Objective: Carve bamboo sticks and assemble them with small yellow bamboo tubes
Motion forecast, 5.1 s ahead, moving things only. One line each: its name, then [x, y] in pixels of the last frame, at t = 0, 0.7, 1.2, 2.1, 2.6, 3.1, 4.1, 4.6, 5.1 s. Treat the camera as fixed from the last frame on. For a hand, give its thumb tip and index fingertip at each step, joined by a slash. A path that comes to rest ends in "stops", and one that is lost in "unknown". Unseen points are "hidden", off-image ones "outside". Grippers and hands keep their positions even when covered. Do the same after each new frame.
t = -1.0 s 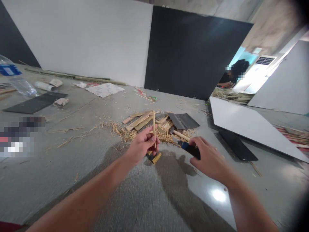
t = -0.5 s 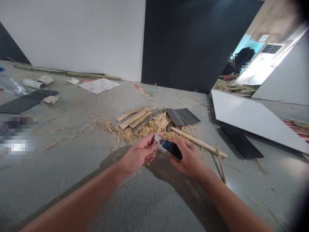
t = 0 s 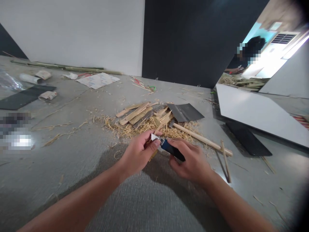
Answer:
left hand: [160, 141]/[161, 135] [161, 144]/[162, 134] [161, 143]/[162, 138] [161, 140]/[148, 147] [159, 140]/[149, 146] [161, 141]/[148, 147] [158, 136]/[144, 144] [154, 138]/[157, 134] [160, 139]/[150, 142]

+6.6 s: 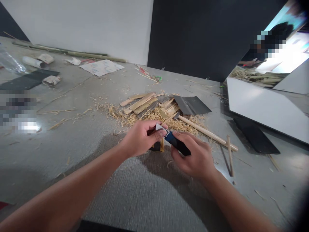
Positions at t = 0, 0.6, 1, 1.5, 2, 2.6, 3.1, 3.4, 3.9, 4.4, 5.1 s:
blue and black utility knife: [174, 140] [174, 138] [175, 138] [174, 137] [174, 137] [174, 135] [183, 130] [182, 131] [172, 137] [173, 137] [174, 134]
thin bamboo stick: [166, 122] [164, 122] [162, 123] [157, 122] [157, 121] [156, 120] [159, 119] [159, 117] [164, 121] [164, 123] [159, 124]
left hand: [166, 133]/[167, 130] [167, 131]/[160, 134] [166, 131]/[148, 135] [166, 128]/[147, 134] [165, 126]/[145, 132] [164, 126]/[145, 131] [158, 123]/[158, 132] [160, 124]/[162, 127] [167, 132]/[164, 137] [167, 133]/[161, 139] [167, 128]/[149, 139]
right hand: [175, 147]/[171, 135] [175, 145]/[173, 131] [175, 144]/[173, 129] [174, 143]/[173, 128] [173, 142]/[173, 127] [174, 141]/[174, 125] [183, 136]/[184, 119] [181, 139]/[181, 121] [171, 144]/[170, 127] [171, 143]/[172, 128] [171, 140]/[174, 124]

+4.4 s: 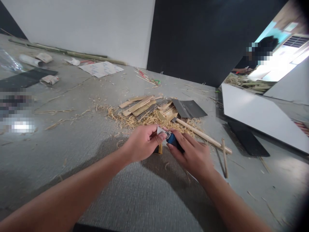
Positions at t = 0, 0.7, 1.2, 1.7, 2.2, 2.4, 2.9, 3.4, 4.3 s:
blue and black utility knife: [171, 139] [173, 136] [173, 134] [176, 132] [178, 132] [179, 132] [196, 145] [197, 144] [174, 141]
thin bamboo stick: [164, 126] [159, 126] [159, 126] [160, 126] [162, 126] [163, 126] [167, 132] [160, 121] [167, 129]
left hand: [166, 135]/[160, 141] [166, 131]/[148, 141] [166, 129]/[146, 141] [164, 129]/[150, 141] [161, 128]/[162, 140] [163, 129]/[163, 140] [170, 138]/[163, 147] [160, 130]/[154, 141] [169, 140]/[169, 141]
right hand: [170, 145]/[171, 130] [170, 142]/[173, 127] [172, 140]/[174, 125] [174, 138]/[176, 125] [176, 138]/[178, 125] [176, 139]/[177, 125] [179, 142]/[185, 135] [185, 138]/[186, 138] [169, 145]/[172, 138]

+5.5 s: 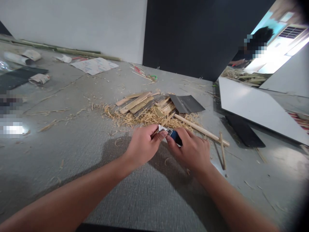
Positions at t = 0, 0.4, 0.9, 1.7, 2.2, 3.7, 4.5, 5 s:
blue and black utility knife: [172, 135] [174, 133] [176, 132] [178, 131] [177, 132] [178, 138] [196, 136] [198, 135]
thin bamboo stick: [165, 123] [163, 124] [161, 124] [162, 123] [160, 127] [161, 123] [173, 134] [173, 132]
left hand: [166, 132]/[153, 141] [166, 130]/[152, 141] [168, 129]/[150, 140] [166, 128]/[155, 138] [167, 132]/[162, 136] [165, 130]/[164, 135] [172, 142]/[165, 154] [167, 138]/[170, 137]
right hand: [167, 137]/[176, 135] [168, 136]/[177, 134] [170, 134]/[179, 134] [172, 133]/[180, 134] [171, 135]/[180, 135] [168, 140]/[178, 138] [177, 133]/[177, 139] [179, 132]/[181, 137]

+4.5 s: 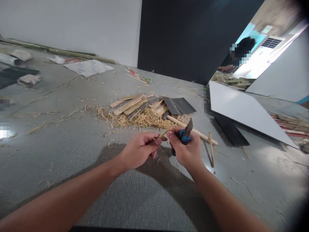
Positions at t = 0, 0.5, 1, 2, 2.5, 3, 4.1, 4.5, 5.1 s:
blue and black utility knife: [184, 135] [186, 134] [182, 135] [186, 137] [178, 145] [164, 136] [162, 136] [163, 135] [164, 134]
thin bamboo stick: [163, 134] [164, 132] [151, 121] [165, 135] [161, 132] [160, 126] [155, 125] [152, 128] [151, 129]
left hand: [162, 141]/[156, 153] [159, 138]/[162, 137] [151, 125]/[156, 129] [163, 143]/[157, 154] [161, 139]/[166, 140] [159, 139]/[162, 134] [157, 134]/[146, 143] stops
right hand: [167, 133]/[167, 138] [169, 132]/[171, 136] [169, 130]/[174, 137] [171, 135]/[173, 140] [171, 142]/[170, 141] [160, 142]/[163, 135] [159, 141]/[164, 136] [159, 139]/[165, 135] [161, 138]/[165, 131]

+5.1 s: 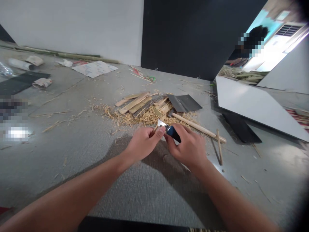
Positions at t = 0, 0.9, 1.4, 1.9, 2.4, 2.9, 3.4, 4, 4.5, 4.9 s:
blue and black utility knife: [170, 131] [171, 132] [173, 130] [183, 137] [193, 135] [194, 133] [196, 131] [177, 142] [170, 133] [167, 136]
thin bamboo stick: [157, 126] [157, 127] [156, 125] [162, 123] [168, 130] [170, 131] [168, 127] [153, 116] [162, 110] [166, 114]
left hand: [165, 129]/[151, 142] [164, 130]/[149, 142] [165, 126]/[146, 139] [162, 129]/[162, 139] [166, 135]/[169, 141] [166, 137]/[169, 136] [160, 131]/[159, 129] [160, 127]/[163, 130] [157, 122]/[166, 123] [157, 129]/[164, 117]
right hand: [167, 135]/[170, 128] [168, 136]/[172, 128] [168, 133]/[175, 127] [170, 137]/[179, 138] [178, 129]/[178, 130] [178, 129]/[177, 125] [180, 127]/[180, 122] [161, 141]/[165, 144] [166, 137]/[167, 132] [163, 140]/[165, 136]

